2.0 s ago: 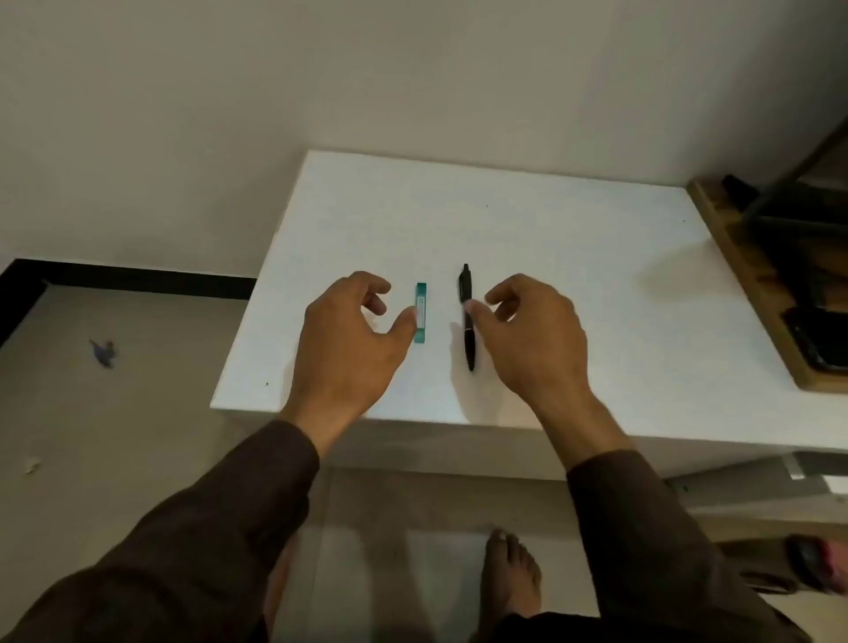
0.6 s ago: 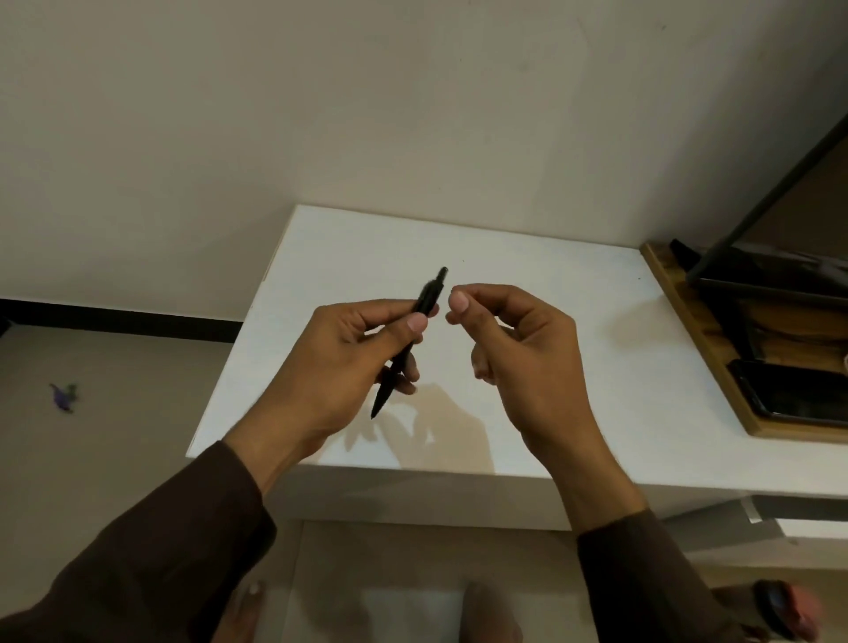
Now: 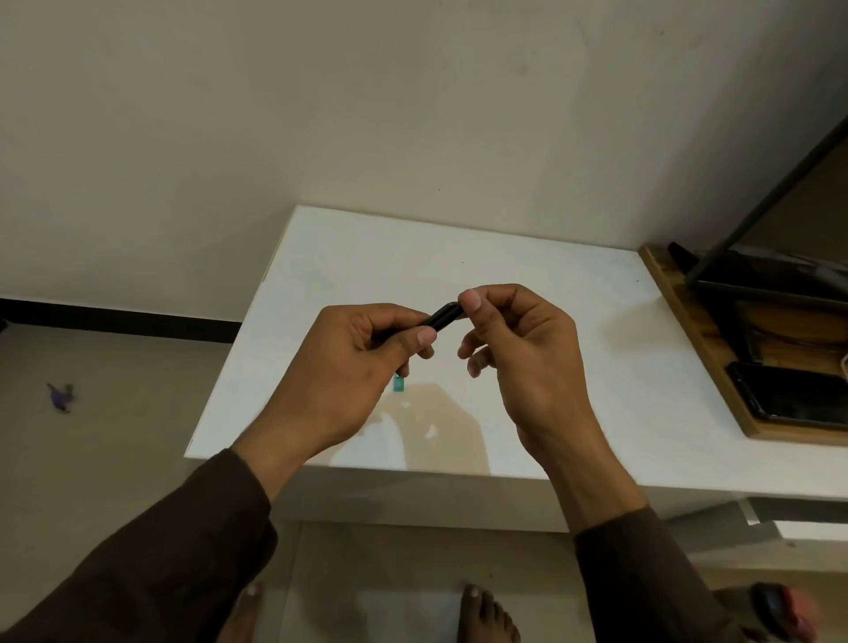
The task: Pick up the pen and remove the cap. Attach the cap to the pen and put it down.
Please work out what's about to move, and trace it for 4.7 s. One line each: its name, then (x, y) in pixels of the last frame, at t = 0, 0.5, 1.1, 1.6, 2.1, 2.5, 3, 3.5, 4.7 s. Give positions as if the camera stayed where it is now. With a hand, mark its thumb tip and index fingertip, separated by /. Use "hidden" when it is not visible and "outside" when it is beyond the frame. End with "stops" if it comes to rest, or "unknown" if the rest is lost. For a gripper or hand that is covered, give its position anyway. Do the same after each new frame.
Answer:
black mechanical pencil: (403, 339) (414, 340) (406, 351) (412, 353) (416, 351) (418, 353) (396, 362) (409, 375) (456, 379)
small black pencil cap: (465, 304) (488, 293) (494, 341) (498, 372) stops
tiny pencil eraser plug: hidden (472, 301) (455, 312) (461, 313) hidden hidden hidden (488, 370) (488, 370)
translucent teal lead case: (399, 381) (399, 381) (399, 381) (399, 381) (399, 381) (399, 381) (399, 381) hidden (405, 362)
left hand: (422, 327)/(438, 327) (426, 328)/(444, 331) (420, 339)/(437, 338) (423, 339)/(439, 335) (430, 339)/(446, 335) (427, 342)/(445, 337) (414, 334)/(423, 329) (415, 344)/(417, 342) (405, 370)/(387, 391)
right hand: (471, 299)/(461, 307) (499, 287)/(487, 295) (512, 365)/(494, 365) (487, 302)/(476, 302) (480, 315)/(475, 319) (493, 307)/(488, 316) (495, 364)/(488, 371) (502, 334)/(501, 348) (452, 351)/(473, 346)

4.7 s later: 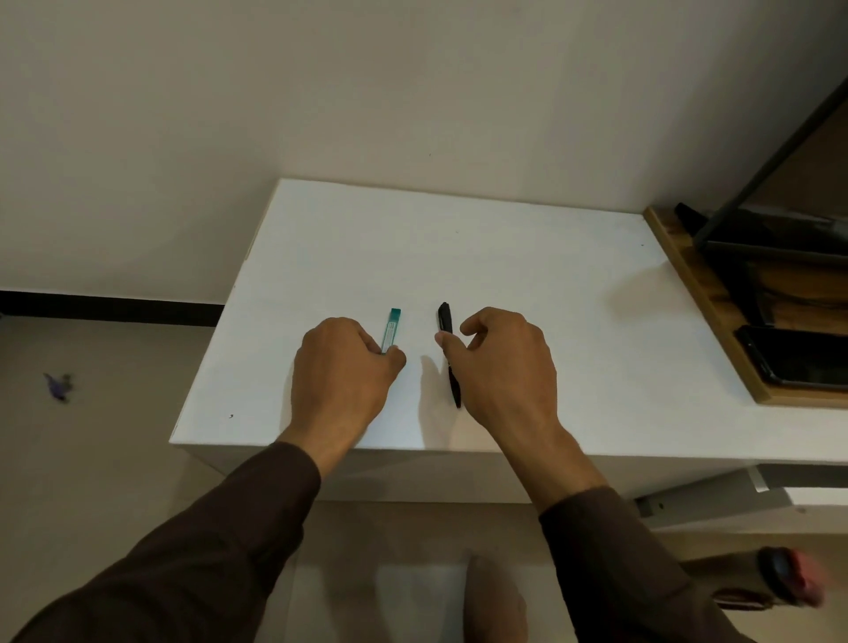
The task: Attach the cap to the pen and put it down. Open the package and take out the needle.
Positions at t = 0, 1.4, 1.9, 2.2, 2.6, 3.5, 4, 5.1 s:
translucent teal lead case: (390, 335) (422, 271) (447, 268) (447, 273) (439, 273) (445, 274) (452, 269) (440, 269)
small teal case lid: (395, 313) (402, 259) (374, 310) (365, 345) hidden hidden hidden (354, 339)
left hand: (397, 346)/(378, 368) (387, 265)/(400, 261) (369, 303)/(374, 301) (358, 332)/(364, 337) (376, 282)/(398, 278) (412, 304)/(428, 297) (407, 290)/(421, 291) (372, 243)/(381, 256)
right hand: (444, 324)/(467, 319) (439, 275)/(429, 280) (461, 275)/(450, 275) (462, 277)/(450, 277) (456, 278)/(450, 277) (453, 277)/(451, 274) (460, 274)/(454, 271) (464, 279)/(455, 279)

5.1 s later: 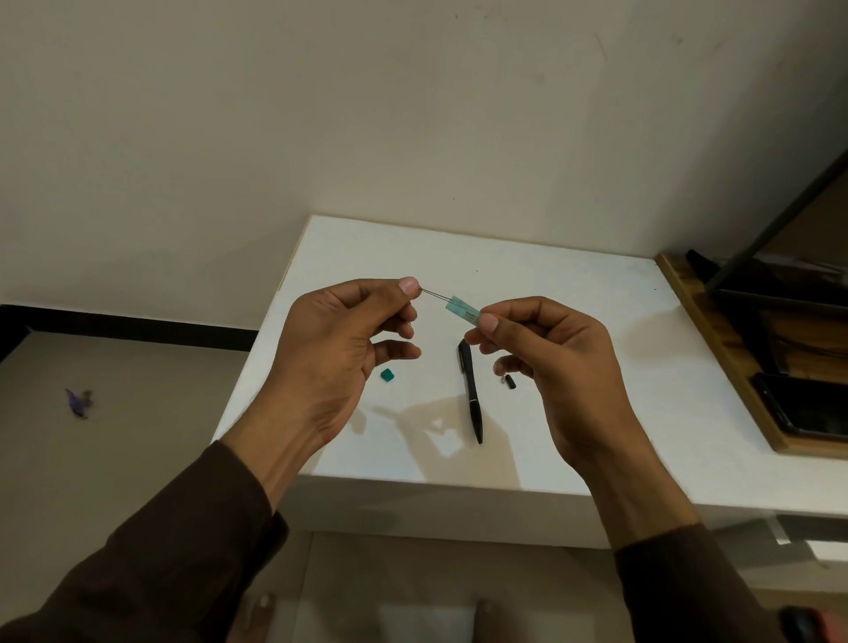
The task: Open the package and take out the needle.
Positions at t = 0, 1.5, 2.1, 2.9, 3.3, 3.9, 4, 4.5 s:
thin pencil lead: (435, 294) (435, 296) (433, 286) (431, 284) (433, 288) (436, 282) (436, 282) (411, 264)
left hand: (408, 286)/(416, 298) (398, 274)/(412, 279) (406, 268)/(417, 276) (406, 258)/(410, 268) (405, 263)/(409, 264) (413, 259)/(406, 241) (413, 260)/(404, 238) (380, 236)/(366, 217)
right hand: (492, 322)/(483, 322) (484, 322)/(469, 312) (480, 321)/(464, 309) (475, 323)/(461, 311) (475, 323)/(459, 312) (477, 322)/(461, 309) (478, 322)/(463, 309) (486, 323)/(471, 313)

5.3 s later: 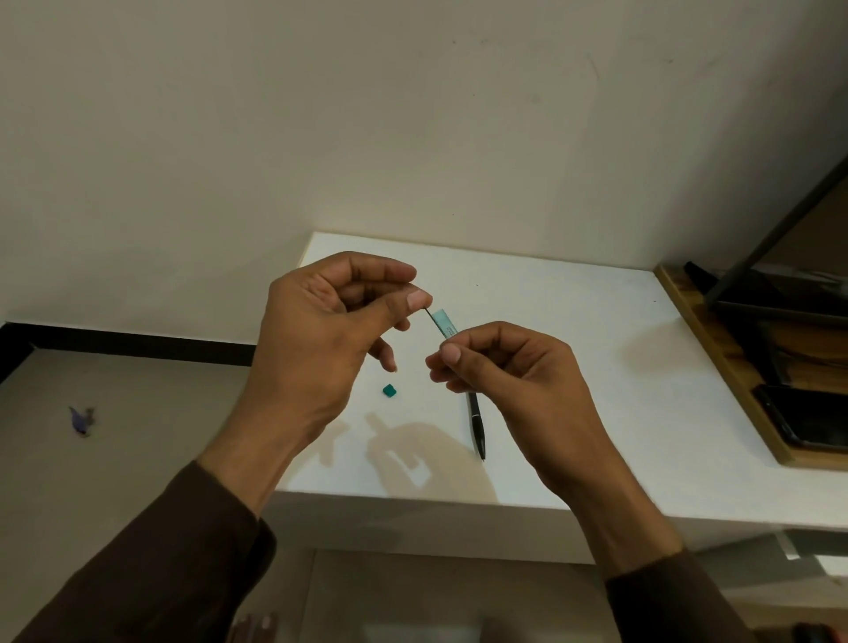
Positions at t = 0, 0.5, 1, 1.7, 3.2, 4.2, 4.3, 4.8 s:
translucent teal lead case: (454, 339) (452, 341) (453, 340) (452, 336) (450, 337) (452, 333) (466, 320) (494, 308)
thin pencil lead: (439, 327) (434, 334) (435, 333) (435, 331) (437, 330) (435, 322) (425, 320) (398, 402)
thin pencil lead: hidden (397, 284) (425, 303) hidden hidden hidden hidden hidden
left hand: (415, 296)/(410, 278) (377, 266)/(365, 249) (404, 285)/(395, 267) (396, 287)/(411, 278) (417, 327)/(424, 326) (428, 333)/(435, 337) (419, 327)/(423, 335) (387, 410)/(380, 424)
right hand: (454, 349)/(442, 352) (455, 363)/(447, 363) (456, 360)/(449, 361) (454, 356)/(443, 357) (456, 355)/(440, 357) (451, 352)/(439, 348) (463, 341)/(452, 331) (493, 332)/(482, 320)

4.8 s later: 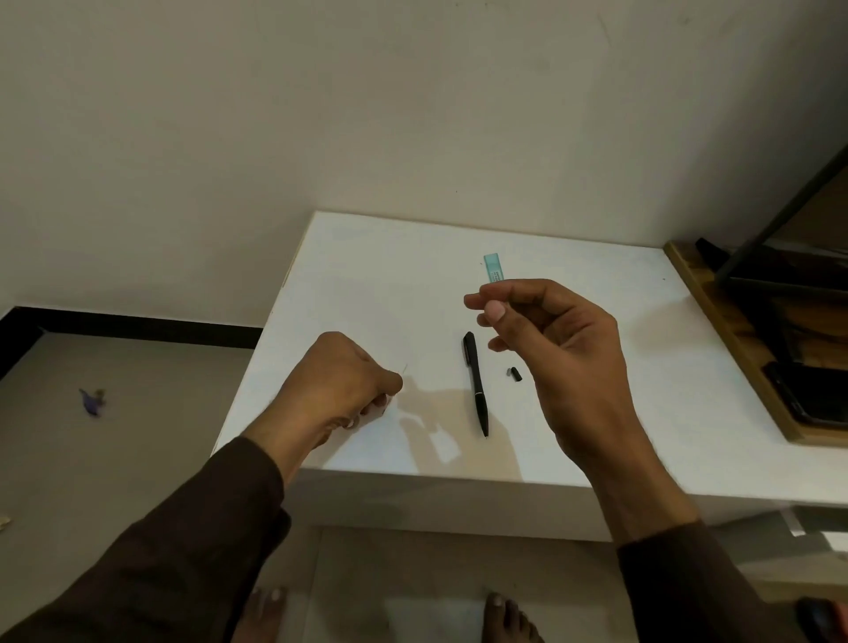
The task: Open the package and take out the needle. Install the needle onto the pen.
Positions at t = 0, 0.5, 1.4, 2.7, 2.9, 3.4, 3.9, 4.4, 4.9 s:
translucent teal lead case: (497, 281) (481, 299) (457, 299) (446, 303) (356, 354) (345, 372) stops
small teal case lid: hidden hidden (438, 261) (431, 272) (363, 321) (357, 352) stops
thin pencil lead: (400, 379) (398, 397) (398, 397) (398, 397) (398, 397) (398, 397) (398, 397) (392, 403) (399, 447)
left hand: (390, 388)/(382, 402) (415, 290)/(402, 280) (422, 265)/(430, 249) (417, 277)/(422, 259) (359, 312)/(370, 304) (345, 336)/(354, 340) (356, 341)/(356, 349) (335, 335)/(332, 346) (324, 320)/(320, 331)
right hand: (496, 306)/(485, 294) (489, 314)/(491, 283) (467, 309)/(454, 299) (449, 307)/(446, 294) (487, 308)/(488, 294) (508, 350)/(505, 362) (476, 355)/(465, 357) (367, 458)/(383, 383) (401, 478)/(397, 461)

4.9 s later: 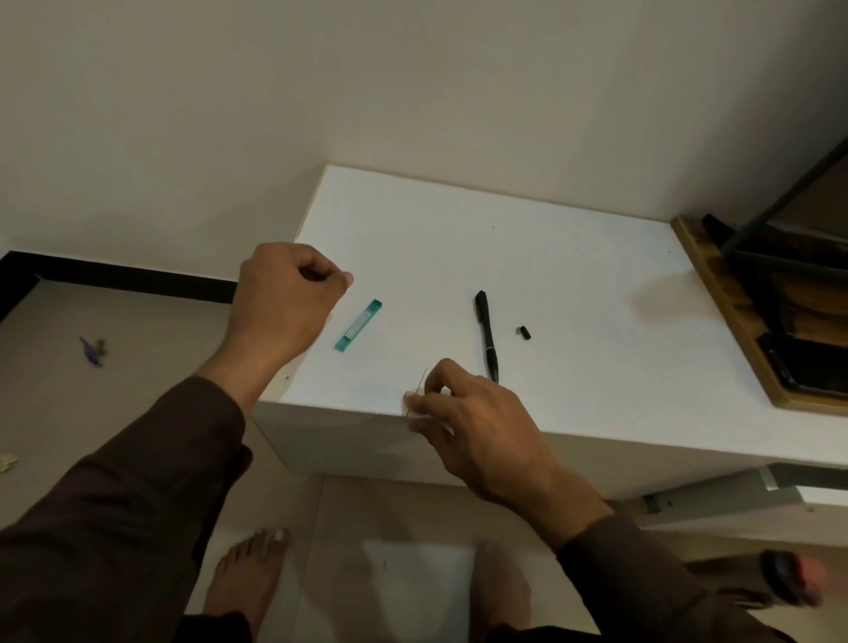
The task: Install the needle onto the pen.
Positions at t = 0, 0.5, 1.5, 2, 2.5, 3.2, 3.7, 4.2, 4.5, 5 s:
black mechanical pencil: (489, 342) (489, 342) (498, 299) (503, 283) (470, 287) stops
thin pencil lead: (416, 392) (413, 410) (570, 302) (558, 260) (528, 269) (560, 216) (552, 218) (554, 218) (556, 207) hidden
left hand: (346, 268)/(341, 279) (339, 258)/(334, 273) (495, 298)/(488, 323) (482, 304)/(487, 314) (482, 273)/(493, 267) (475, 279)/(489, 281) (480, 281)/(495, 278) stops
right hand: (415, 423)/(411, 408) (412, 411)/(413, 414) (579, 281)/(591, 270) (565, 234)/(552, 230) (529, 244)/(524, 232) (578, 211)/(588, 189) (572, 215)/(581, 195) (561, 218)/(569, 199) (543, 221)/(576, 186) (545, 221)/(556, 208)

